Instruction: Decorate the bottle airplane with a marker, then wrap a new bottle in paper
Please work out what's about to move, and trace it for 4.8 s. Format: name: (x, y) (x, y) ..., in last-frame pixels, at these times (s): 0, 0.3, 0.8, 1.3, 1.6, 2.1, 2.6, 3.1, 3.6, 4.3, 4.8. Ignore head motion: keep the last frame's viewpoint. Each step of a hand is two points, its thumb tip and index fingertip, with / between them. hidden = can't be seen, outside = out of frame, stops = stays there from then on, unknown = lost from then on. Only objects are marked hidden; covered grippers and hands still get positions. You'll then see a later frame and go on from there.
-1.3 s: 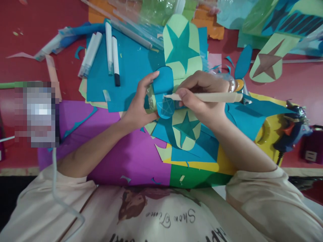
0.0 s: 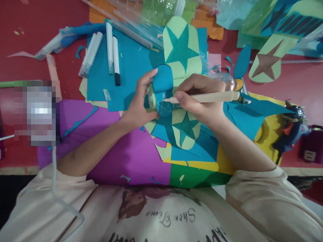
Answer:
cream-white marker: (203, 98) (211, 93) (209, 97) (195, 103) (194, 104) (193, 107) (194, 103) (193, 107) (195, 103) (193, 107) (197, 102)
left hand: (163, 112)/(155, 73) (165, 113)/(155, 71) (163, 111)/(150, 68) stops
right hand: (172, 92)/(179, 101) (183, 84)/(185, 97) (177, 91)/(179, 96) (169, 102)/(170, 104) (169, 101)/(170, 105) (169, 104)/(170, 109) (170, 100)/(172, 103) (167, 105)/(169, 109) (171, 97)/(172, 102) (169, 104)/(171, 109) (173, 97)/(174, 101)

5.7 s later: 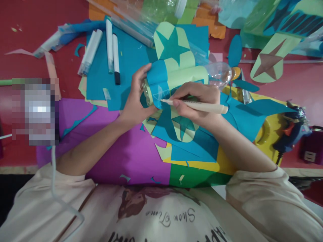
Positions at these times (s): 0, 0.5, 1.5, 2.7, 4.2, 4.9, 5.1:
cream-white marker: (195, 105) (198, 101) (197, 106) (198, 105) (203, 99) stops
right hand: (170, 102)/(171, 107) (174, 96)/(173, 100) (171, 102)/(171, 108) (173, 100)/(173, 106) (177, 92)/(178, 101) (175, 95)/(178, 105) (174, 95)/(177, 103)

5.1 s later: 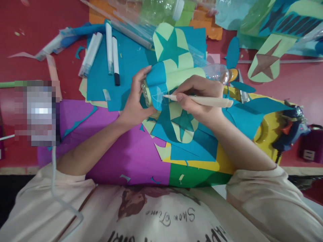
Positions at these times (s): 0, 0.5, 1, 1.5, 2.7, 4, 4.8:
cream-white marker: (199, 100) (200, 100) (199, 100) (199, 99) (201, 99) (187, 107) (186, 106)
left hand: (160, 109)/(149, 68) (160, 108)/(149, 67) (160, 109)/(149, 67) (161, 109)/(149, 67) (161, 107)/(150, 67) (158, 115)/(149, 70) (159, 114)/(149, 69)
right hand: (173, 95)/(175, 103) (173, 94)/(177, 104) (174, 93)/(177, 103) (174, 93)/(176, 101) (176, 92)/(180, 102) (163, 105)/(161, 104) (164, 105)/(160, 104)

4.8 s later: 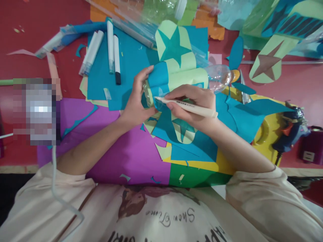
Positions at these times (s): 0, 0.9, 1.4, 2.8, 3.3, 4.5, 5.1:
cream-white marker: (187, 106) (188, 107) (187, 107) (189, 107) (192, 107) (192, 108) (199, 103)
left hand: (160, 114)/(151, 69) (161, 110)/(152, 65) (161, 108)/(153, 65) (162, 107)/(154, 60) (161, 107)/(154, 61) (162, 108)/(152, 60) (153, 106)/(154, 63)
right hand: (165, 105)/(162, 104) (166, 105)/(163, 104) (166, 105)/(163, 104) (166, 104)/(165, 105) (168, 104)/(167, 106) (166, 106)/(168, 110) (176, 97)/(172, 101)

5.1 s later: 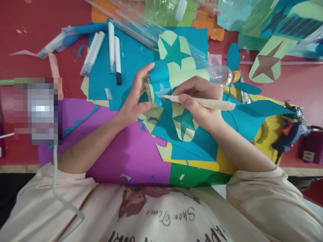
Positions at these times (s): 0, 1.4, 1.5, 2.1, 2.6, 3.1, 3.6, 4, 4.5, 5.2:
cream-white marker: (200, 102) (193, 109) (192, 110) (195, 108) (201, 103) (199, 104) (200, 103) (200, 104) (201, 102) (203, 102)
left hand: (154, 105)/(155, 63) (156, 100)/(155, 67) (156, 100)/(155, 67) (155, 100)/(155, 67) (156, 100)/(155, 67) (157, 99)/(154, 67) (156, 101)/(155, 66) (156, 101)/(156, 67) (156, 99)/(155, 66) (156, 102)/(155, 67)
right hand: (176, 96)/(173, 101) (170, 102)/(169, 108) (170, 103)/(169, 108) (172, 101)/(171, 107) (177, 95)/(175, 103) (173, 98)/(173, 104) (175, 96)/(174, 103) (175, 96)/(175, 105) (176, 93)/(176, 103) (177, 93)/(179, 104)

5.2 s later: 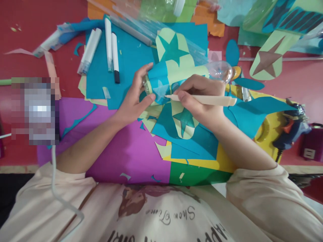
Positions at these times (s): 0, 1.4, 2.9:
cream-white marker: (202, 99) (204, 98) (215, 107)
left hand: (154, 100)/(154, 65) (154, 100)/(153, 65) (157, 114)/(140, 65)
right hand: (176, 91)/(178, 102) (177, 90)/(180, 101) (196, 103)/(203, 83)

